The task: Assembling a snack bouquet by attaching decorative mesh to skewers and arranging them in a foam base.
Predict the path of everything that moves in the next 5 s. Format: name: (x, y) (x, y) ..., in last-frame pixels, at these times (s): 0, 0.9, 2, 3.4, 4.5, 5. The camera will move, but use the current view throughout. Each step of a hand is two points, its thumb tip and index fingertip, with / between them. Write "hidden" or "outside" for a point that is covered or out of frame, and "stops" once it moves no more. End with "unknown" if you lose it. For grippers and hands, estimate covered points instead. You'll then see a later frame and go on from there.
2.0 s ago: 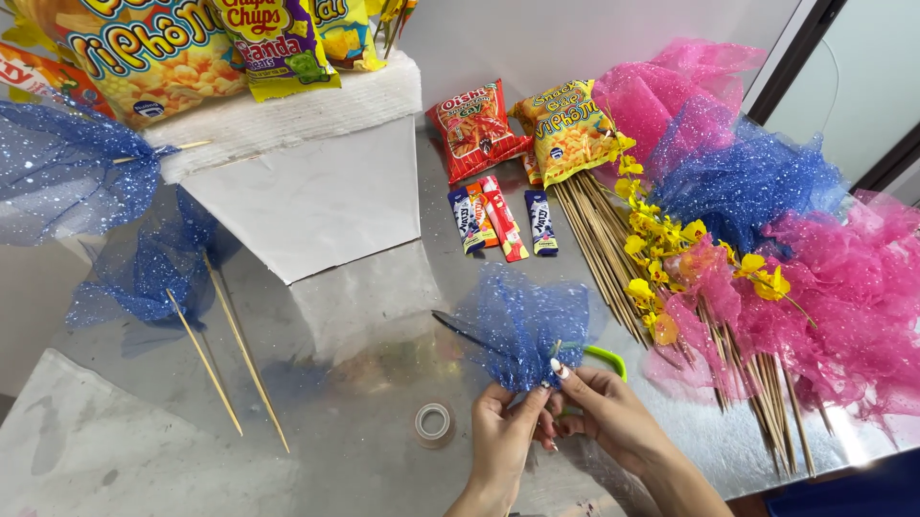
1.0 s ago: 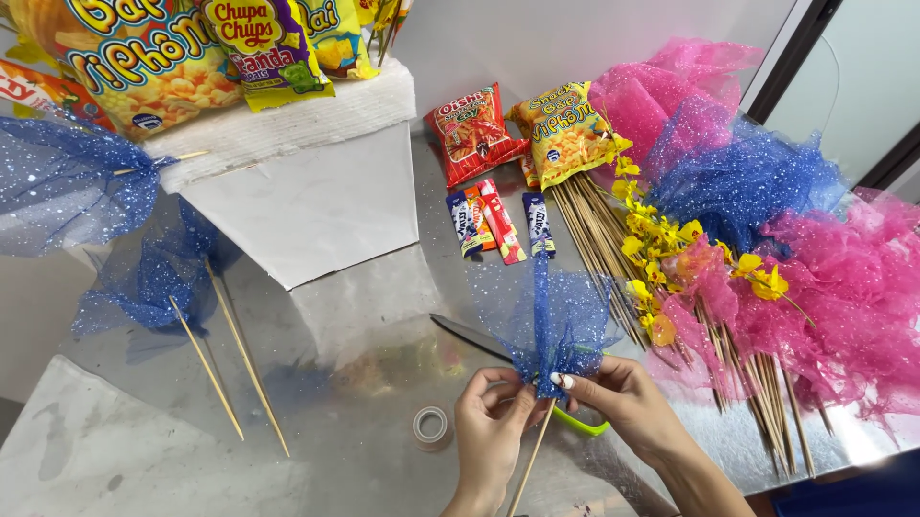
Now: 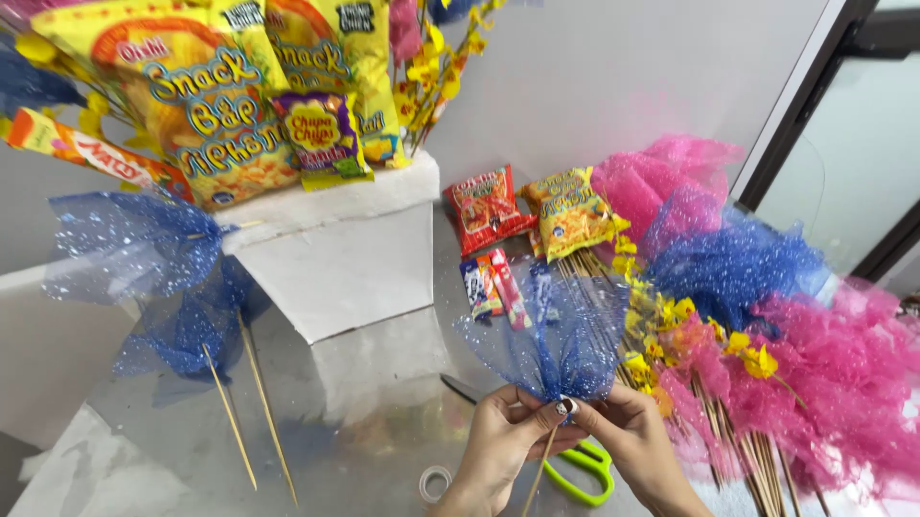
blue glitter mesh on wooden skewer: (553, 352) (537, 300) (552, 347) (430, 349) (452, 359) (475, 369)
clear tape roll: (436, 484) (436, 484) (436, 484) (428, 479) (444, 465) (440, 445)
left hand: (564, 406)/(544, 413) (526, 357)/(512, 356) (497, 386)/(486, 387) (396, 403)/(389, 407) (413, 400)/(412, 397) (441, 394)/(439, 391)
right hand: (569, 409)/(563, 401) (537, 359)/(531, 354) (491, 387)/(467, 320) (395, 503)/(419, 456) (440, 449)/(436, 447) (441, 455)/(438, 449)

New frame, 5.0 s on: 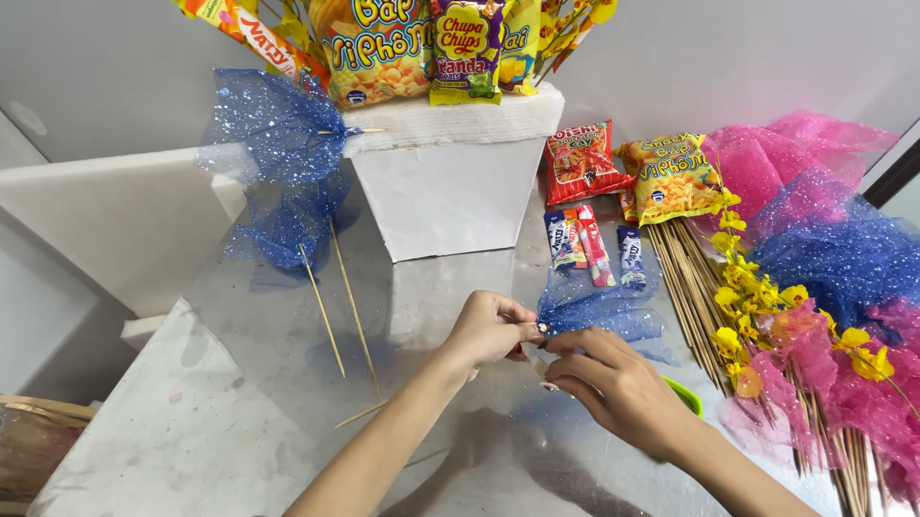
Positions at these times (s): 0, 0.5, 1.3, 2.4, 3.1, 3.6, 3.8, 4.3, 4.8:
blue glitter mesh on wooden skewer: (589, 309) (598, 300) (597, 310) (601, 318) (596, 315) (598, 312) (598, 310) (582, 325) (626, 314)
clear tape roll: (548, 372) (567, 374) (577, 379) (581, 379) (578, 380) (589, 369) (595, 368) (595, 374) (588, 356)
left hand: (542, 328)/(538, 326) (556, 333)/(554, 331) (557, 346)/(567, 345) (559, 352)/(560, 354) (560, 358)/(568, 358) (566, 349)/(578, 348) (580, 353)/(578, 349) (569, 355)/(576, 348) (571, 327)/(574, 323)
right hand: (555, 380)/(549, 375) (581, 362)/(575, 363) (591, 354)/(585, 359) (582, 352)/(583, 356) (582, 351)/(582, 352) (586, 338)/(612, 310) (583, 336)/(613, 305) (586, 341)/(593, 304) (602, 379)/(561, 373)

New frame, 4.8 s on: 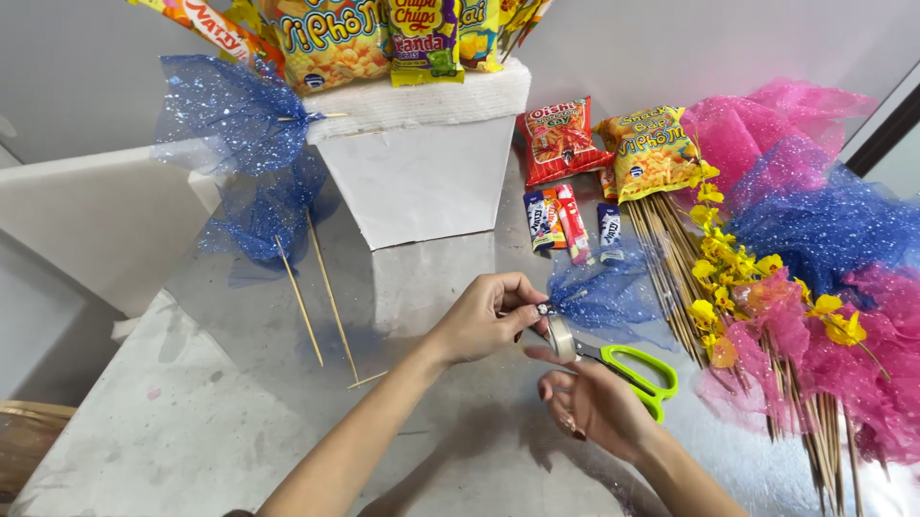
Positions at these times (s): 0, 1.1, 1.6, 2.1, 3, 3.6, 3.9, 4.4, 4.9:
blue glitter mesh on wooden skewer: (592, 294) (634, 406) (651, 407) (626, 395) (585, 316) (589, 309) (584, 302) (579, 304) (587, 299)
clear tape roll: (559, 339) (591, 358) (610, 371) (584, 367) (582, 385) (589, 403) (590, 394) (603, 406) (600, 393)
left hand: (539, 310)/(542, 306) (563, 395)/(571, 396) (565, 410)/(576, 413) (557, 403)/(565, 410) (538, 360)/(540, 356) (539, 350)/(544, 346) (541, 345)/(544, 341) (557, 353)/(565, 351) (553, 346)/(558, 345)
right hand: (573, 361)/(534, 356) (608, 355)/(579, 347) (626, 326)/(601, 350) (584, 354)/(569, 352) (590, 402)/(554, 347) (591, 420)/(558, 352) (592, 413)/(577, 354) (610, 424)/(567, 328) (605, 413)/(565, 335)

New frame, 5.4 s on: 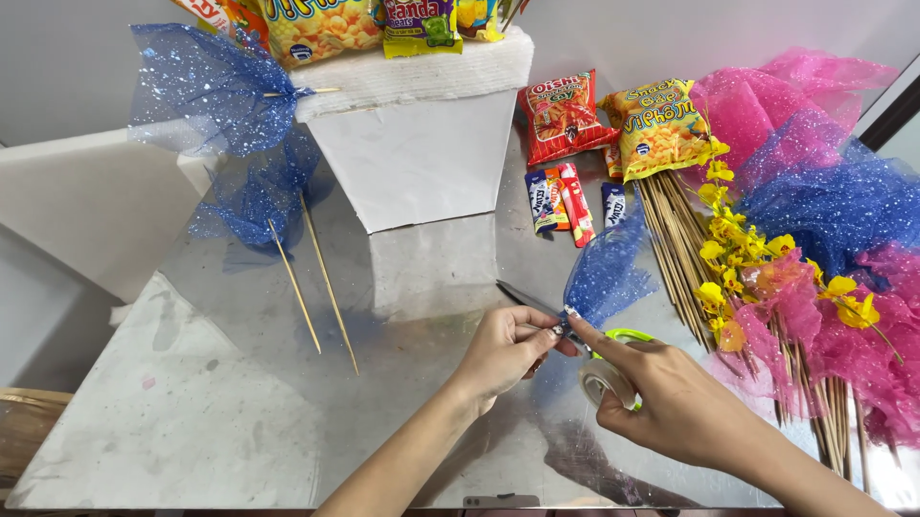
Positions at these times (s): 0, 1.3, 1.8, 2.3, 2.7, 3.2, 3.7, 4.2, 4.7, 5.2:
blue glitter mesh on wooden skewer: (601, 284) (595, 284) (609, 285) (621, 293) (649, 336) (674, 387) (647, 427) (611, 365) (587, 263) (594, 268)
clear tape roll: (605, 385) (570, 358) (579, 369) (583, 368) (576, 363) (608, 349) (593, 344) (595, 301) (599, 310) (591, 345)
left hand: (559, 332)/(567, 332) (546, 307)/(551, 314) (554, 305)/(555, 312) (570, 305)/(570, 302) (584, 321)/(574, 324) (598, 384)/(606, 379) (580, 398)/(584, 385) (555, 353)/(565, 344) (536, 304)/(544, 296) (539, 300)/(552, 293)
right hand: (610, 403)/(569, 317) (580, 376)/(609, 326) (588, 363)/(594, 359) (579, 347)/(581, 371) (594, 370)/(574, 345) (664, 328)/(614, 321) (618, 345)/(614, 340) (591, 322)/(587, 269) (609, 329)/(602, 277) (594, 367)/(593, 328)

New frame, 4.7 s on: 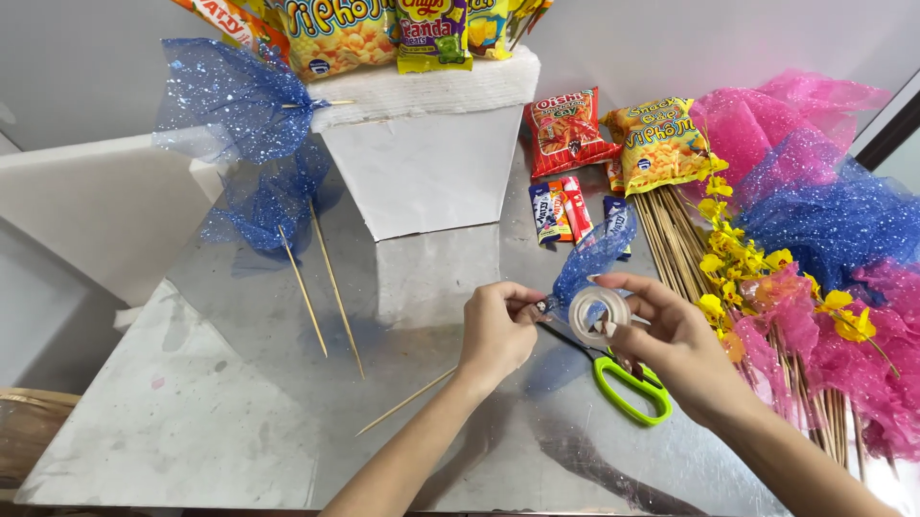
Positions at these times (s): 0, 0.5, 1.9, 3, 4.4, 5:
blue glitter mesh on wooden skewer: (586, 270) (594, 275) (571, 263) (562, 272) (578, 291) (554, 258)
clear tape roll: (598, 314) (588, 347) (527, 313) (517, 304) (524, 332) (490, 328)
green-handled scissors: (598, 358) (598, 358) (595, 351) (700, 384) (659, 360) (661, 376)
left hand: (537, 309)/(545, 301) (540, 305)/(553, 298) (527, 278)/(522, 284) (522, 262)/(520, 274) (535, 294)/(531, 303) (518, 264)/(515, 273)
right hand: (608, 333)/(601, 283) (593, 369)/(592, 331) (629, 397)/(638, 362) (715, 412)/(732, 393) (683, 389)/(715, 382) (680, 403)/(715, 401)

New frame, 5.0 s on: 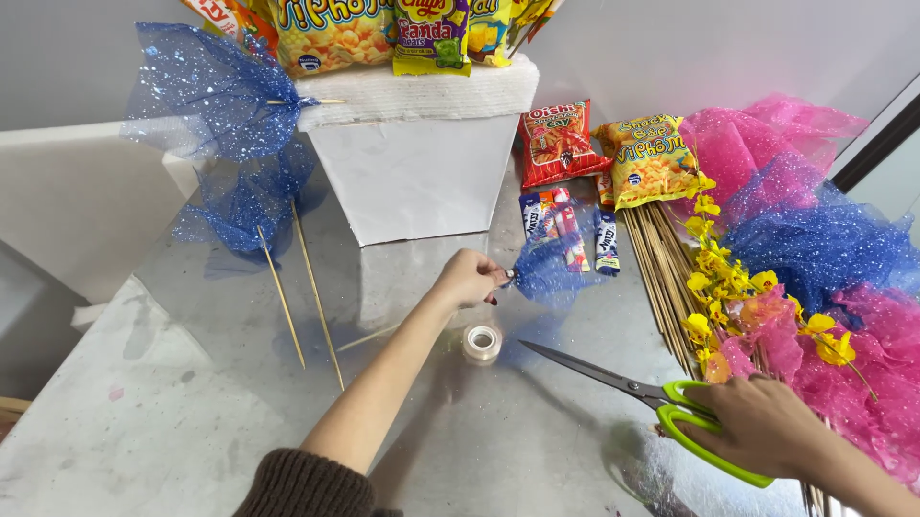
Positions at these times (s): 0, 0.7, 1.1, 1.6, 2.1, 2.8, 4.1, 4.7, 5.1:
blue glitter mesh on wooden skewer: (546, 270) (589, 250) (635, 267) (633, 270) (631, 258) (594, 189) (602, 124) (625, 141) (662, 122)
green-handled scissors: (658, 398) (618, 364) (701, 371) stops
left hand: (510, 274)/(507, 284) (539, 278)/(547, 284) (576, 304)/(583, 295) (585, 304)/(590, 296) (570, 296)/(571, 297) (542, 237)/(523, 241) (527, 186)/(535, 193) (537, 197)/(551, 195) (489, 208)/(503, 208)
right hand: (668, 421)/(702, 419) (609, 394)/(637, 384) (604, 333)/(595, 315) (602, 314)/(602, 321) (582, 303)/(581, 308) (564, 233)/(525, 207) (607, 165)/(590, 158) (567, 182)/(554, 177) (607, 154)/(601, 146)

